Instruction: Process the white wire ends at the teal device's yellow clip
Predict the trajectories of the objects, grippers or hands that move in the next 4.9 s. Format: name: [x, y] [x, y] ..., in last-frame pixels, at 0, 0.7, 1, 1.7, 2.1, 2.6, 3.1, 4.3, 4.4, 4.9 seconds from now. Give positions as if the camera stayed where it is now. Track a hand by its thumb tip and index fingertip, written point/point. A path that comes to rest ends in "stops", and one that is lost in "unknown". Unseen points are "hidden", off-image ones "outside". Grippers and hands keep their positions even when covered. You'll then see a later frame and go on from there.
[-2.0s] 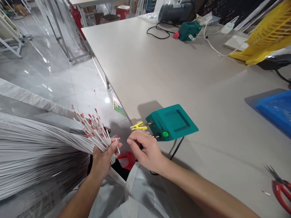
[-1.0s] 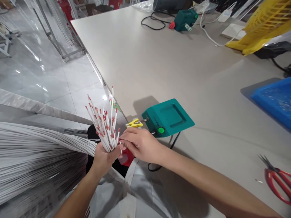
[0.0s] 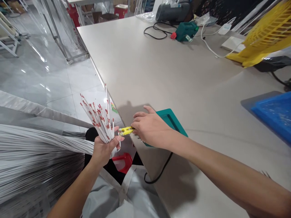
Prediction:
bundle of white wires with red tips: [105, 130] [106, 129] [104, 131] [94, 142] [93, 140] [95, 139] [97, 143] [97, 141] [100, 141] [96, 143]
left hand: [120, 136]/[117, 127] [121, 137]/[119, 128] [120, 138]/[118, 129] [111, 150]/[110, 151] [111, 148]/[111, 146] [112, 145]/[112, 146] [114, 145]/[115, 143] [113, 149]/[113, 150] [116, 150]/[114, 152] [111, 154]/[110, 154]
right hand: [135, 129]/[137, 131] [134, 132]/[134, 129] [131, 137]/[128, 125] [114, 149]/[110, 145] [112, 168]/[115, 168] [117, 140]/[117, 147] [116, 147]/[111, 154] [127, 145]/[121, 145] [122, 148]/[117, 147] [114, 152]/[112, 155]

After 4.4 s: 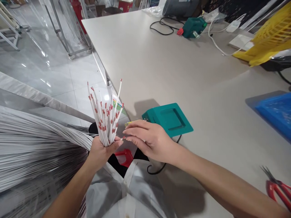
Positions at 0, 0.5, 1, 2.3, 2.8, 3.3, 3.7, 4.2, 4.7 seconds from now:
bundle of white wires with red tips: [106, 132] [102, 133] [109, 136] [97, 137] [101, 137] [99, 137] [102, 139] [100, 137] [108, 138]
left hand: [122, 141]/[120, 143] [118, 145]/[116, 145] [123, 144]/[120, 145] [116, 142]/[112, 143] [118, 143]/[118, 144] [115, 141]/[116, 142] [118, 145]/[119, 145] [115, 141]/[117, 140] [122, 146]/[120, 154]
right hand: [130, 137]/[124, 137] [121, 142]/[119, 144] [127, 144]/[124, 143] [120, 136]/[117, 138] [121, 138]/[117, 142] [124, 136]/[121, 138] [120, 137]/[119, 143] [126, 140]/[122, 138] [121, 143]/[121, 145]

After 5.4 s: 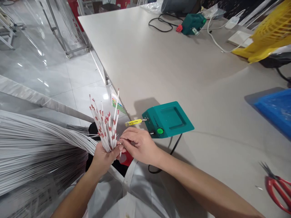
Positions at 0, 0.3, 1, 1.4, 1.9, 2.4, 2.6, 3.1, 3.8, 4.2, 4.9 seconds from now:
bundle of white wires with red tips: [108, 138] [100, 136] [102, 138] [107, 128] [107, 123] [111, 123] [112, 122] [110, 125] [101, 134] [102, 132] [95, 130]
left hand: [122, 145]/[121, 147] [117, 142]/[117, 141] [119, 142]/[118, 134] [123, 133]/[120, 124] [123, 128]/[120, 118] [126, 129]/[124, 121] [127, 129]/[125, 121] [124, 130]/[122, 123] [118, 143]/[117, 143] [118, 140]/[118, 137] [112, 134]/[114, 136]
right hand: [122, 139]/[121, 145] [126, 140]/[125, 143] [132, 141]/[131, 140] [141, 121]/[140, 124] [139, 123]/[140, 125] [139, 123]/[140, 123] [139, 124]/[140, 123] [137, 130]/[133, 118] [119, 140]/[117, 139] [125, 140]/[124, 142] [122, 135]/[121, 138]

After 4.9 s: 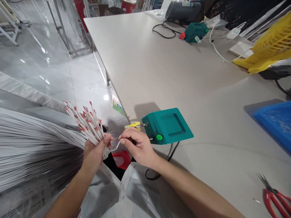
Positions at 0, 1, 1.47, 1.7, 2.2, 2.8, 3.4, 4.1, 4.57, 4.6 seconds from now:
bundle of white wires with red tips: [94, 132] [100, 135] [109, 142] [102, 143] [98, 140] [100, 141] [105, 142] [99, 139] [100, 137] [100, 136]
left hand: [111, 137]/[112, 139] [115, 142]/[114, 146] [121, 153]/[117, 157] [116, 153]/[115, 156] [115, 148]/[114, 149] [115, 145]/[116, 146] [118, 149]/[116, 155] [114, 147]/[114, 147] [114, 143]/[114, 142] [115, 142]/[114, 140]
right hand: [121, 138]/[120, 142] [125, 143]/[120, 143] [123, 151]/[119, 154] [119, 153]/[119, 154] [117, 144]/[116, 147] [121, 146]/[116, 145] [120, 147]/[118, 148] [120, 144]/[121, 149] [127, 142]/[126, 141] [129, 139]/[127, 137]

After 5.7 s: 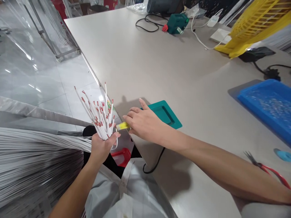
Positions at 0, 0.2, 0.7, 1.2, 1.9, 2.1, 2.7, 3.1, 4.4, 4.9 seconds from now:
bundle of white wires with red tips: [104, 126] [103, 127] [91, 134] [95, 138] [85, 137] [88, 139] [98, 141] [99, 138] [86, 144] [89, 144]
left hand: [118, 132]/[114, 125] [118, 133]/[113, 125] [108, 139]/[108, 137] [109, 146]/[110, 145] [101, 138]/[104, 142] [105, 140]/[105, 141] [112, 146]/[112, 152] [112, 143]/[110, 150] [105, 147]/[105, 152] [107, 148]/[107, 150]
right hand: [129, 129]/[128, 122] [128, 132]/[125, 121] [118, 138]/[112, 132] [112, 149]/[111, 151] [114, 140]/[116, 145] [112, 143]/[111, 148] [113, 142]/[113, 146] [119, 150]/[118, 150] [109, 144]/[105, 147] [107, 142]/[106, 146]

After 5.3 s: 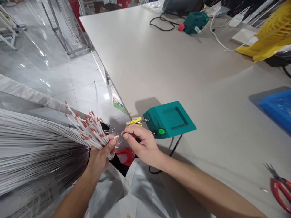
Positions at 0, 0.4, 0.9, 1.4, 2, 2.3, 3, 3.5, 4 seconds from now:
bundle of white wires with red tips: [95, 136] [95, 136] [104, 138] [102, 135] [103, 134] [109, 128] [114, 123] [109, 126] [104, 133]
left hand: [114, 139]/[115, 141] [114, 139]/[115, 141] [119, 143]/[120, 149] [118, 139]/[120, 144] [120, 138]/[119, 135] [123, 133]/[122, 124] [129, 129]/[124, 121] [125, 131]/[121, 124] [120, 140]/[119, 141]
right hand: [124, 136]/[123, 139] [123, 137]/[122, 143] [121, 141]/[121, 140] [127, 141]/[128, 142] [135, 134]/[133, 129] [143, 122]/[139, 120] [141, 123]/[140, 122] [136, 130]/[135, 118] [122, 141]/[120, 139]

